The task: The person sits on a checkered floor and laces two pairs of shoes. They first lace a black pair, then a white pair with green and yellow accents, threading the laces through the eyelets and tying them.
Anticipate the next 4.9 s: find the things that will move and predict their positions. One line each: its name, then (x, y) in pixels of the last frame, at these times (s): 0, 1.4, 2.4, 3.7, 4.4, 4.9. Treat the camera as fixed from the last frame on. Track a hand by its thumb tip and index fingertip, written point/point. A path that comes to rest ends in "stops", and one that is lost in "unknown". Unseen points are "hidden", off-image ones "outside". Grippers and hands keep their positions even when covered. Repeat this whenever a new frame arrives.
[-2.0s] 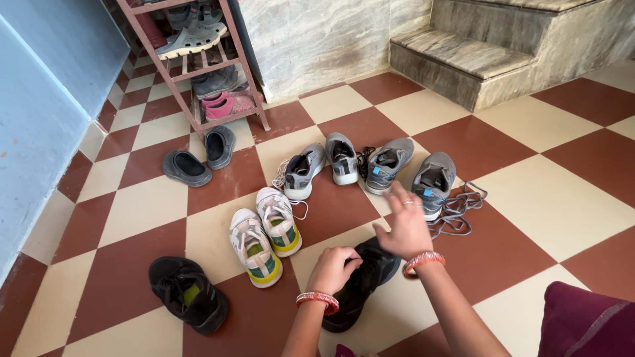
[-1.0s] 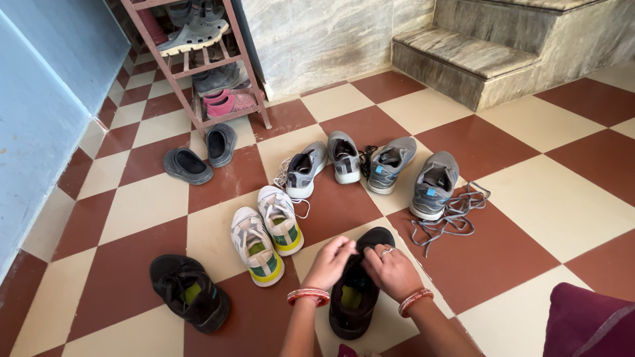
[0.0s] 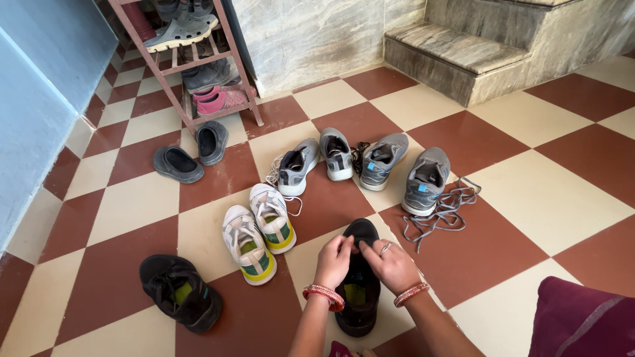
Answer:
left hand: (353, 237)/(353, 247) (349, 267)/(350, 256) (359, 251)/(355, 250) (354, 259)/(347, 255) (357, 261)/(355, 254) (360, 261)/(358, 258)
right hand: (373, 257)/(363, 241) (381, 270)/(381, 269) (375, 263)/(372, 259) (362, 263)/(358, 260) (366, 264)/(366, 260) (367, 260)/(366, 255)

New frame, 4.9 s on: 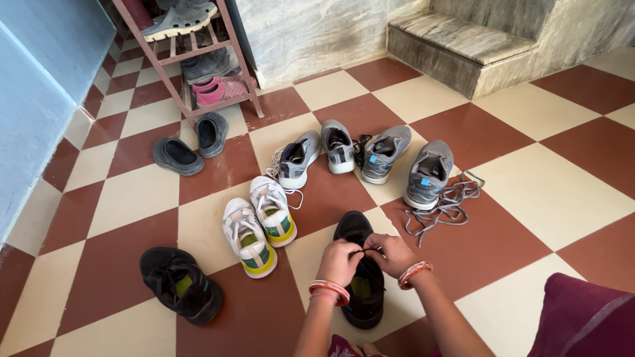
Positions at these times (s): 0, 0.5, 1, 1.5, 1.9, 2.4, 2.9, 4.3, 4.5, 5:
black sneaker with green insole: (360, 271) (360, 277) (361, 278) (359, 277) (363, 275) (358, 272) (357, 267) (295, 235) (218, 243) (143, 305)
left hand: (361, 255)/(360, 252) (358, 250)/(361, 251) (359, 256)/(363, 252) (336, 261)/(338, 264) (346, 272)/(338, 265) (341, 276)/(334, 263) (352, 265)/(348, 259) (284, 248)/(270, 228) (201, 251)/(184, 237) (134, 321)/(116, 308)
right hand: (369, 254)/(368, 249) (373, 253)/(375, 246) (367, 245)/(370, 246) (381, 247)/(387, 249) (379, 254)/(387, 253) (383, 268)/(383, 246) (373, 265)/(377, 252) (307, 246)/(314, 226) (255, 256)/(259, 240) (228, 301)/(234, 288)

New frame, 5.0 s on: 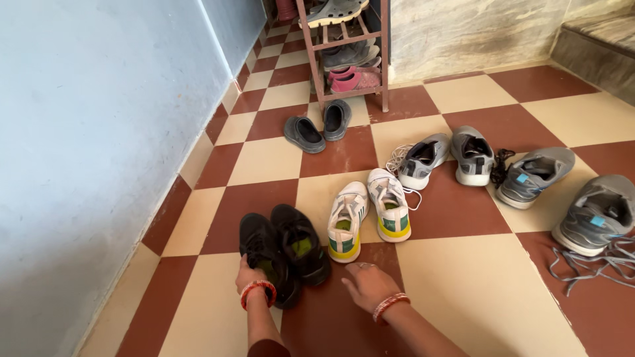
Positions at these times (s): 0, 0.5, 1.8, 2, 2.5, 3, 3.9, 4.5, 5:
black sneaker with green insole: (266, 258) (282, 259) stops
white sneaker with green and yellow heel: (347, 222) (347, 222) (347, 216) (366, 232) (427, 280) (434, 275) stops
white sneaker with green and yellow heel: (389, 205) (389, 205) (437, 227) (443, 233) (487, 287) (500, 270) (488, 279) stops
white shoelace: (397, 164) (397, 164) (397, 164) (397, 164) (397, 164) (397, 164) (425, 217) (450, 231) (456, 243)
white shoelace: hidden hidden hidden hidden hidden hidden (456, 162) (549, 223) (579, 245)
left hand: (256, 268)/(245, 253) (350, 216)/(341, 205) (379, 247)/(358, 229) (384, 253)/(383, 242) (440, 243)/(435, 238) (406, 201)/(396, 176) (434, 217)/(433, 215) (445, 201)/(447, 204) (446, 195)/(450, 199)
right hand: (345, 280)/(351, 270) (439, 259)/(449, 251) (460, 266)/(462, 234) (457, 268)/(457, 250) (460, 249)/(467, 246) (447, 231)/(454, 222) (444, 230)/(441, 206) (505, 232)/(500, 200) (502, 261)/(516, 245)

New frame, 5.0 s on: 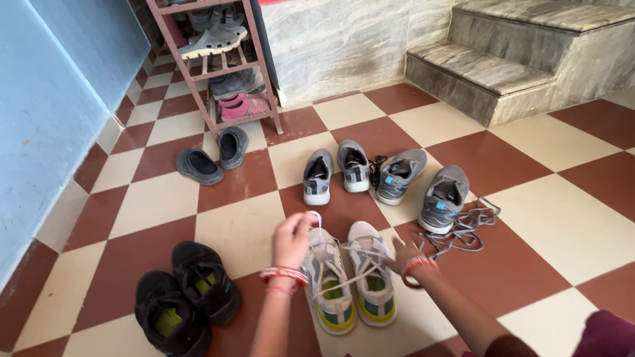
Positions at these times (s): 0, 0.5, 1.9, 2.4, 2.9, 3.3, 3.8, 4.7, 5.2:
white shoelace: (342, 253) (338, 239) (337, 238) (358, 224) (329, 256) (335, 239) (335, 237) (332, 248) (342, 266)
white shoelace: (322, 268) (289, 272) stops
left hand: (309, 215)/(316, 218) (324, 231)/(329, 234) (324, 226)/(323, 229) (243, 231)/(245, 246) (293, 229)/(302, 238) (327, 230)/(312, 222) (326, 236)/(333, 228) (314, 237)/(313, 234) (350, 259)/(349, 260)
right hand: (381, 259)/(390, 242) (356, 251)/(359, 242) (362, 241)/(358, 227) (464, 206)/(456, 212) (339, 258)/(333, 256) (348, 241)/(341, 239) (387, 237)/(375, 230) (356, 252)/(352, 252) (350, 265)/(354, 254)

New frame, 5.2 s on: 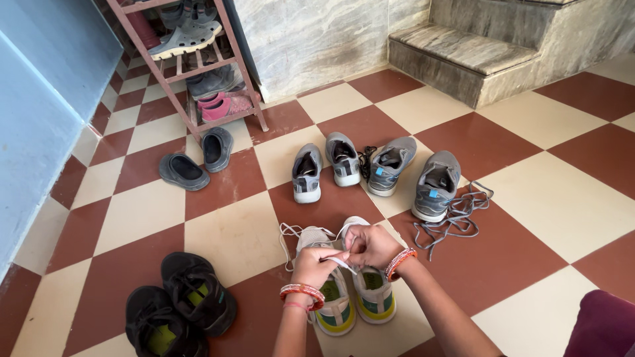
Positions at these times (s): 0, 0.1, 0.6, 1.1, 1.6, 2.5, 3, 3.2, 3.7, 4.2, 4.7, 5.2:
white sneaker with green and yellow heel: (370, 274) (370, 274) (367, 279) (371, 291) (377, 295) (372, 293) (381, 300) (382, 299) (380, 290) (380, 292) (377, 286) (378, 287)
white shoelace: (338, 261) (336, 262) (320, 241) (322, 247) (326, 253) (351, 258) (323, 255) (324, 254) (336, 248) (335, 249) (341, 265) (337, 272)
left hand: (345, 254)/(344, 255) (340, 253)/(340, 255) (318, 243)/(318, 236) (321, 248)/(322, 243) (348, 255)/(350, 255) (353, 261)/(352, 257) (353, 261)/(350, 262) (354, 260)/(351, 262) (362, 253)/(359, 256) (359, 257)/(355, 259) (341, 271)/(335, 275) (333, 252)/(331, 254)
right hand: (346, 261)/(350, 249) (347, 262)/(350, 248) (360, 256)/(351, 248) (371, 278)/(362, 257) (362, 267)/(361, 266) (362, 263)/(361, 260) (363, 261)/(362, 260) (364, 260)/(364, 260) (367, 252)/(368, 251) (369, 253)/(367, 252) (368, 251)/(369, 247) (351, 283)/(360, 275)

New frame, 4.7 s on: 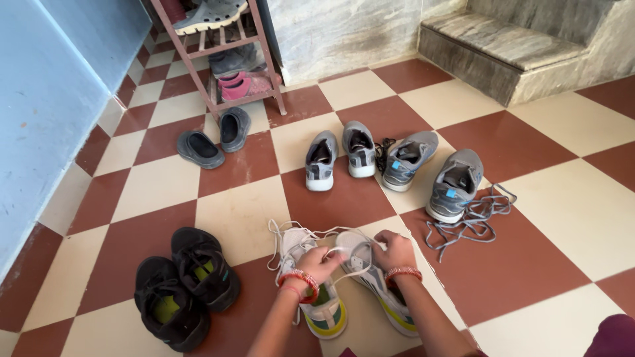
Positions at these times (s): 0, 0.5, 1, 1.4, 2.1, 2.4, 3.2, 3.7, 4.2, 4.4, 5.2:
white sneaker with green and yellow heel: (380, 281) (381, 281) (380, 280) (377, 281) (380, 288) (390, 288) (395, 297) stops
white shoelace: (345, 256) (341, 262) (343, 259) (343, 261) (380, 251) (377, 251) (382, 243) (389, 250) (390, 228) (391, 230) (391, 234)
left hand: (345, 261)/(339, 265) (338, 242)/(337, 243) (341, 256)/(339, 257) (344, 263)/(343, 265) (380, 285)/(359, 261) (371, 270)/(346, 257) (376, 241)/(374, 234) (374, 237)/(376, 230) (383, 230)/(382, 226) (387, 225)/(385, 221) (395, 250)/(382, 238)
right hand: (375, 244)/(376, 240) (354, 275)/(364, 267) (368, 262)/(359, 261) (366, 265)/(357, 261) (367, 266)/(367, 262) (386, 264)/(389, 262) (389, 239)/(386, 235) (418, 254)/(414, 252) (397, 224)/(387, 218) (394, 221)/(386, 214) (393, 218)/(391, 218)

